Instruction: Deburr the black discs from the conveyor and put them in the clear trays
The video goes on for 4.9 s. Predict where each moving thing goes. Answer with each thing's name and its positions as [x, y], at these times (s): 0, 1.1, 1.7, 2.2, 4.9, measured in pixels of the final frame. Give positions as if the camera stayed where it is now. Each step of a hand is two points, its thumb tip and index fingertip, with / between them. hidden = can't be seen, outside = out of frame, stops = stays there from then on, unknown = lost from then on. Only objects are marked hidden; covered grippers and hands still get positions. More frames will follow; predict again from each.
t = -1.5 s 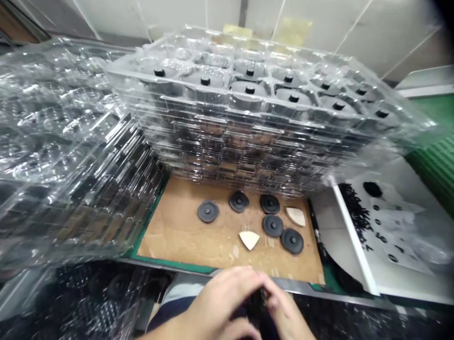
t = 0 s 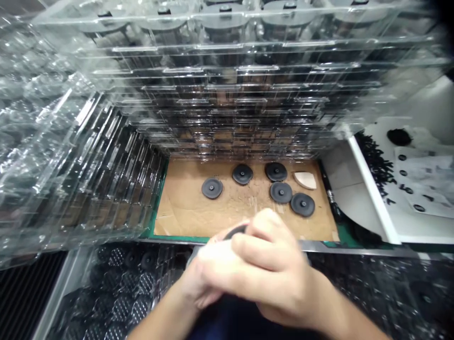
black plastic disc: [238, 242] [241, 240] [236, 244] [240, 269] [250, 282]
beige triangular sanding pad: hidden [236, 235] [256, 242] hidden [296, 254]
left hand: [240, 250]/[252, 227] [240, 242]/[242, 217] [227, 270]/[239, 217] [244, 270]/[250, 236] [230, 299]/[260, 243]
right hand: [241, 258]/[213, 256] [255, 244]/[237, 226] [267, 255]/[249, 240] [245, 243]/[220, 248] [286, 254]/[273, 238]

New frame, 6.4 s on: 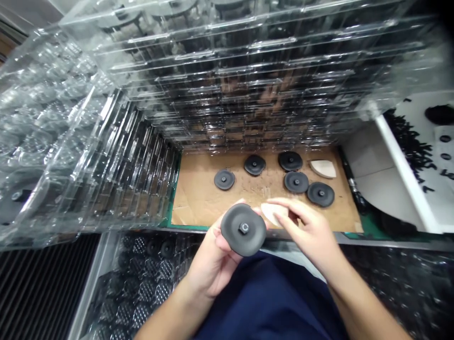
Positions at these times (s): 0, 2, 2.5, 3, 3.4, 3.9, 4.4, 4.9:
black plastic disc: [243, 230] hidden [252, 250] [239, 228] [237, 224] [258, 234] [260, 256] [265, 237]
beige triangular sanding pad: [273, 213] [261, 214] [250, 238] [265, 215] [267, 213] stops
right hand: [271, 214]/[263, 208] [269, 229]/[241, 233] [292, 240]/[266, 228] [269, 211]/[263, 203] [276, 222]/[265, 221] [283, 237]/[278, 230] [272, 269]/[273, 263] [289, 253]/[288, 253]

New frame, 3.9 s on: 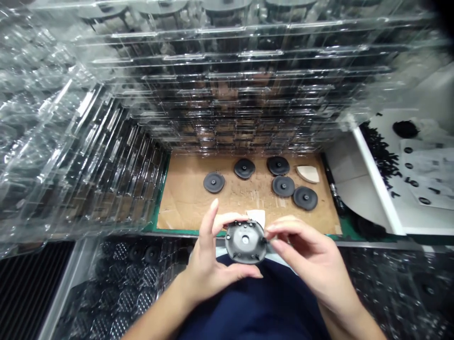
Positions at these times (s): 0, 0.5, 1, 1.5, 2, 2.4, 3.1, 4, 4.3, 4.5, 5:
black plastic disc: [245, 241] [247, 264] [252, 244] [244, 243] [242, 248] [240, 255] outside hidden hidden hidden hidden
black plastic disc: hidden hidden hidden hidden hidden hidden hidden hidden [360, 147] [371, 149] [430, 166]
left hand: [256, 277]/[212, 202] [259, 305]/[234, 200] [262, 284]/[230, 201] [256, 270]/[224, 215] [254, 275]/[224, 231] [256, 284]/[212, 228] [290, 310]/[313, 292] [245, 304]/[262, 293] unknown
right hand: [269, 243]/[264, 237] [258, 276]/[258, 271] [274, 260]/[274, 260] [264, 253]/[262, 247] [264, 257]/[264, 260] [279, 263]/[278, 262] outside [383, 218]/[386, 207] [351, 151]/[356, 142] [343, 147]/[346, 141] outside/[416, 153]

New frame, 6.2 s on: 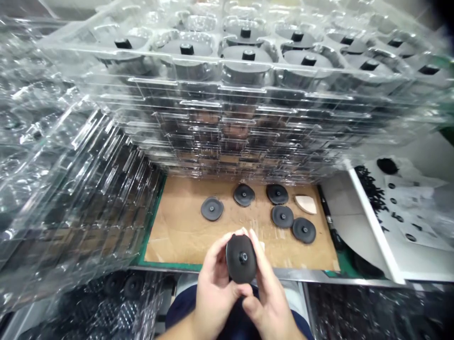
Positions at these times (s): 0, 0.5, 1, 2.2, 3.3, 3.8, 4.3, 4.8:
beige triangular sanding pad: [261, 246] [250, 257] [240, 271] hidden [248, 279] [284, 285] [277, 266] [273, 255]
black plastic disc: [241, 258] [230, 250] [238, 260] hidden [250, 260] [260, 276] [265, 302] [258, 283]
left hand: [250, 288]/[229, 237] [221, 259]/[226, 227] [247, 277]/[243, 242] unknown
right hand: [244, 303]/[253, 236] [251, 256]/[245, 250] [240, 273]/[223, 270] [270, 305]/[241, 302] [263, 280]/[245, 270] [289, 285]/[269, 273] [277, 275]/[250, 273] [275, 258]/[267, 246]

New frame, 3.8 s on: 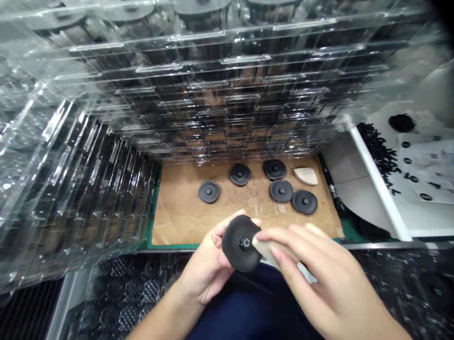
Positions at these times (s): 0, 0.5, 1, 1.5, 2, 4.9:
beige triangular sanding pad: [268, 250] [268, 236] [268, 228] [239, 232] [272, 219] [199, 234]
black plastic disc: [243, 244] [248, 266] [242, 251] [241, 241] [236, 232] hidden
left hand: [232, 263]/[242, 216] [240, 261]/[256, 231] [228, 257]/[247, 220] [230, 249]/[238, 217] [229, 234]/[234, 208] unknown
right hand: [272, 249]/[252, 240] [256, 240]/[231, 241] [269, 231]/[262, 221] [264, 233]/[245, 227] [266, 221]/[257, 210] [236, 235]/[211, 225]

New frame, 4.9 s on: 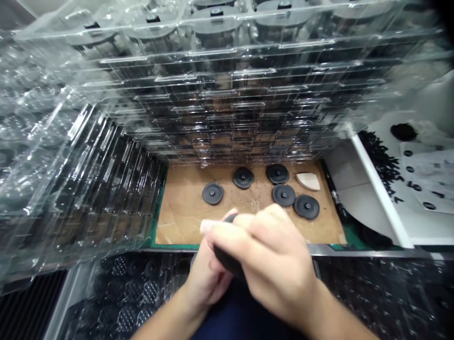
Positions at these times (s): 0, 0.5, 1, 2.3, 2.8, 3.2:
beige triangular sanding pad: [209, 228] [267, 220] [223, 227] [218, 252] [261, 232] [227, 247]
black plastic disc: hidden [230, 236] hidden [243, 246] [232, 242] [239, 236]
right hand: [243, 230]/[220, 221] [265, 224]/[256, 215] [244, 244]/[225, 230] [249, 245]/[224, 241] [261, 229]/[254, 225] [243, 265]/[220, 251]

